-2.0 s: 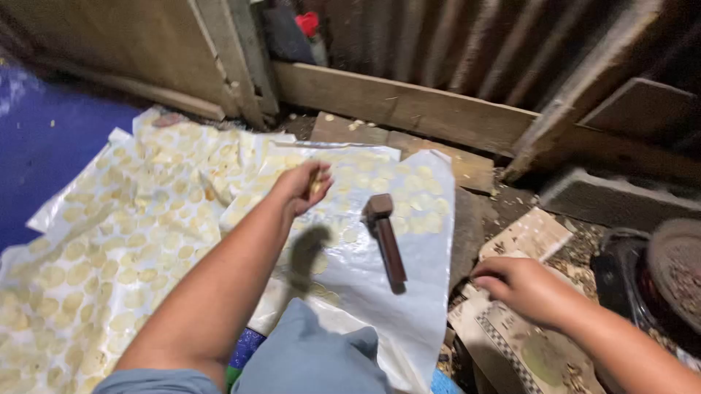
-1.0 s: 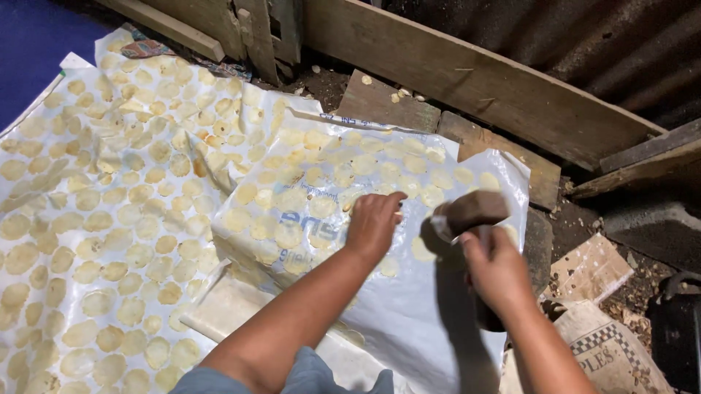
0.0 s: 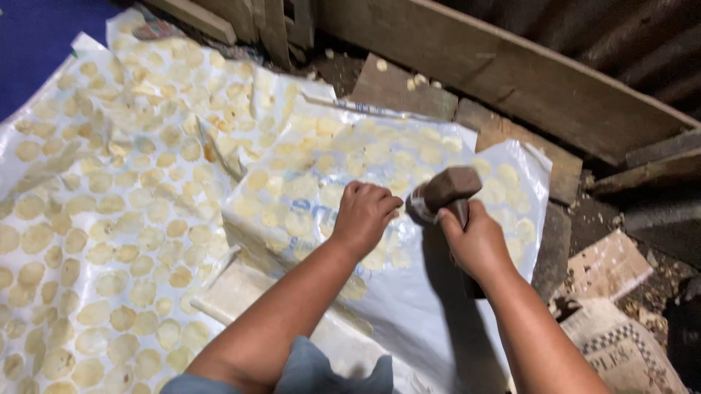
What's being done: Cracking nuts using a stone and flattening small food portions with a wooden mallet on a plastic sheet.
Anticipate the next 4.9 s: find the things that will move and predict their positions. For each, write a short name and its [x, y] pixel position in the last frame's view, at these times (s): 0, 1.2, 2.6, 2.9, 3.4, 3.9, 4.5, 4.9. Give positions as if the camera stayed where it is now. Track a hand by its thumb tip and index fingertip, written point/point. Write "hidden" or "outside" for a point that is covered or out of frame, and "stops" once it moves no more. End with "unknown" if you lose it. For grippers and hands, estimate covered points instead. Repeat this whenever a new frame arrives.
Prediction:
wooden mallet: [456, 213] [451, 220] [456, 269] [478, 311] [494, 279] [441, 235] [480, 238] [443, 251]
white plastic sheet with blue lettering: [389, 219] [389, 219] [380, 217] [374, 214] stops
left hand: [397, 215]/[399, 206] [396, 227]/[395, 221] [375, 198]/[364, 172] [367, 183]/[369, 178] [421, 221]/[416, 218] [369, 187]/[372, 179] [397, 217]/[413, 207] [377, 200]/[383, 182]
right hand: [440, 215]/[460, 219] [433, 225]/[454, 226] [444, 284]/[463, 270] [464, 327]/[486, 319] [482, 286]/[498, 283] [433, 247]/[460, 238] [457, 244]/[480, 256] [434, 265]/[463, 256]

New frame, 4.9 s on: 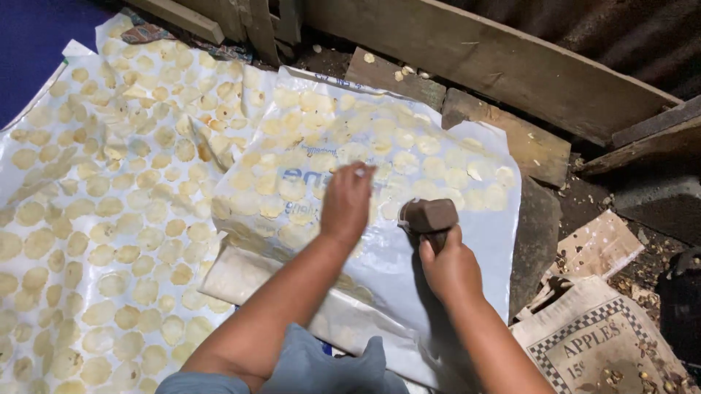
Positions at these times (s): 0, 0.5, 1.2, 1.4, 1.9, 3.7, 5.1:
wooden mallet: [434, 231] [421, 223] [497, 210] [471, 231] [395, 228] [612, 326] [612, 326]
left hand: [368, 185]/[373, 166] [331, 174]/[339, 160] [379, 224]/[383, 208] [373, 226]/[382, 205] [340, 187]/[338, 164] [462, 363]/[469, 352] outside
right hand: [426, 245]/[454, 235] [418, 235]/[439, 231] [472, 226]/[482, 228] [441, 241]/[448, 235] [395, 241]/[419, 231] outside outside

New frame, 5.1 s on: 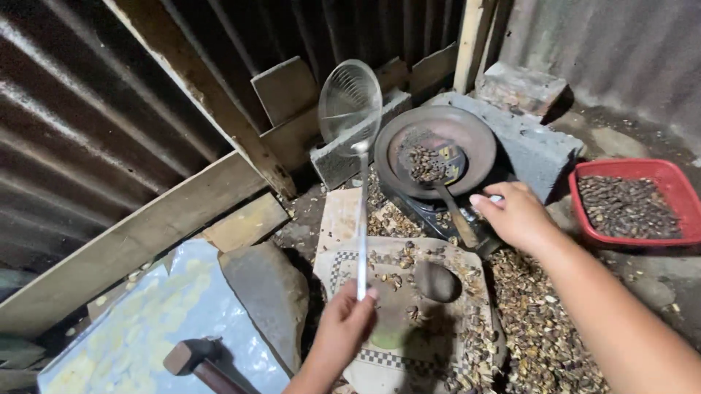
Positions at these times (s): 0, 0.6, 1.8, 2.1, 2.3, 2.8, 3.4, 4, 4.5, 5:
wire strainer with metal handle: [353, 115] [374, 130] [389, 143] [401, 156] [415, 161] [426, 165] stops
perforated skimmer with wooden handle: [438, 166] [466, 132] [444, 150] [471, 126] [445, 140] [521, 111] [692, 192] [684, 206] [681, 210] [644, 209]
left hand: [375, 297]/[378, 302] [350, 235]/[344, 244] [355, 229]/[357, 238] [372, 230]/[370, 241] [388, 231]/[389, 244] [384, 260]/[378, 276] [381, 355]/[375, 324] stops
right hand: [471, 205]/[488, 206] [494, 206]/[495, 195] [477, 207]/[479, 202] [503, 200]/[508, 192] [489, 206]/[493, 196] [555, 235]/[563, 217] [669, 287]/[682, 278] [665, 279]/[663, 277] [695, 281]/[681, 284] [651, 267]/[639, 271]

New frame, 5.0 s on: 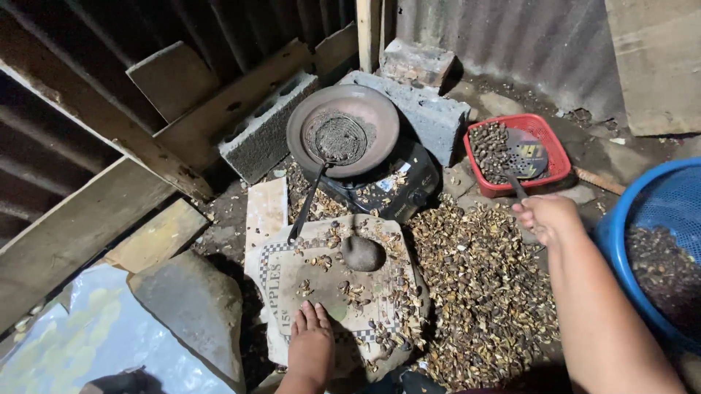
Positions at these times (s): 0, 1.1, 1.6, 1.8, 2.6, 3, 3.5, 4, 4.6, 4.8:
round grey stone: [361, 253] [361, 253] [361, 253] [361, 253] [361, 253] [361, 253] [361, 253] [361, 253] [362, 263] [330, 335]
wire strainer with metal handle: [338, 142] [338, 142] [338, 145] [339, 141] [313, 103] [306, 98] [307, 105] [336, 140] stops
perforated skimmer with wooden handle: [517, 156] [535, 153] [485, 113] [439, 97] [357, 137] [348, 109] [360, 104] [522, 143] [503, 141] [503, 141]
left hand: [323, 337]/[314, 307] [270, 233]/[306, 240] [297, 219]/[316, 224] [287, 217]/[308, 222] [254, 190]/[281, 197] [244, 188]/[272, 196] [250, 194]/[278, 201] [314, 224]/[334, 223] [315, 298]/[298, 278] [347, 353]/[313, 302]
right hand: [528, 204]/[519, 209] [543, 218]/[535, 218] [522, 198]/[519, 190] [479, 179]/[474, 174] [398, 176]/[401, 169] [401, 171]/[399, 159] [402, 173]/[402, 163] [509, 202]/[511, 197] [358, 283]/[359, 263] [332, 312]/[324, 297]

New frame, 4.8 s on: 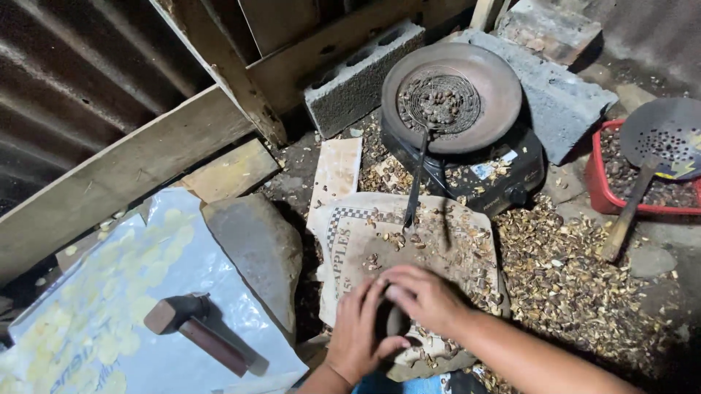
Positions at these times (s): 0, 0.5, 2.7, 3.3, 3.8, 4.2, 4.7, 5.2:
round grey stone: [393, 315] [377, 318] hidden hidden [438, 337] [496, 291] [453, 279] [449, 264]
wire strainer with metal handle: [439, 109] [439, 109] [453, 109] [446, 114] [460, 106] stops
left hand: [412, 340]/[381, 277] [395, 336]/[385, 297] [413, 308]/[433, 298] [370, 190]/[391, 185] [402, 251]/[417, 257] [426, 285]/[429, 267] [424, 278]/[420, 265] [431, 276]/[425, 267]
right hand: [396, 291]/[389, 273] [361, 262]/[358, 245] [442, 113]/[465, 99] [457, 112]/[455, 112] [429, 322]/[423, 295] [492, 295]/[488, 266] [445, 294]/[434, 268] [448, 277]/[442, 248]

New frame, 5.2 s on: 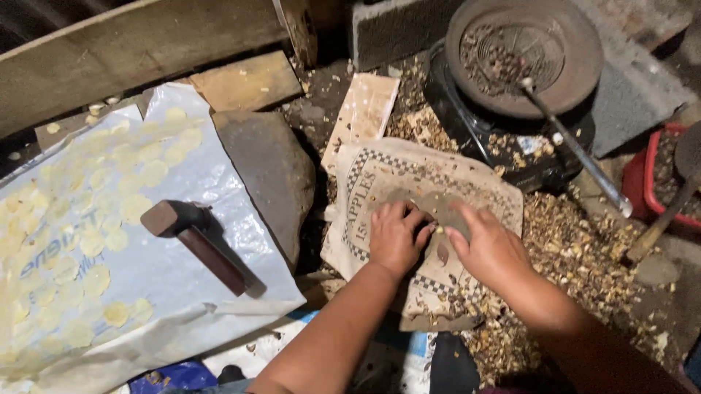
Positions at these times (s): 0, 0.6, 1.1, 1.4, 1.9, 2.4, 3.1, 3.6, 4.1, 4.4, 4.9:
round grey stone: [456, 221] [439, 214] [439, 208] [432, 214] [432, 209] [426, 206] [419, 209] [415, 206] [403, 204] [405, 204] [397, 213]
left hand: [430, 231]/[426, 221] [420, 222]/[416, 216] [408, 227]/[407, 215] [413, 223]/[408, 216] [405, 231]/[401, 219] [412, 224]/[406, 215] [409, 226]/[400, 217] [392, 219]/[389, 211] [385, 224]/[383, 207] [388, 220]/[387, 210] [383, 221]/[378, 209]
right hand: [450, 233]/[451, 205] [440, 228]/[437, 203] [431, 219]/[435, 192] [431, 231]/[429, 203] [431, 220]/[432, 190] [425, 219]/[427, 186] [418, 222]/[418, 190] [417, 216]/[416, 192] [407, 221]/[400, 193] [409, 215]/[410, 191] [401, 229]/[395, 203]

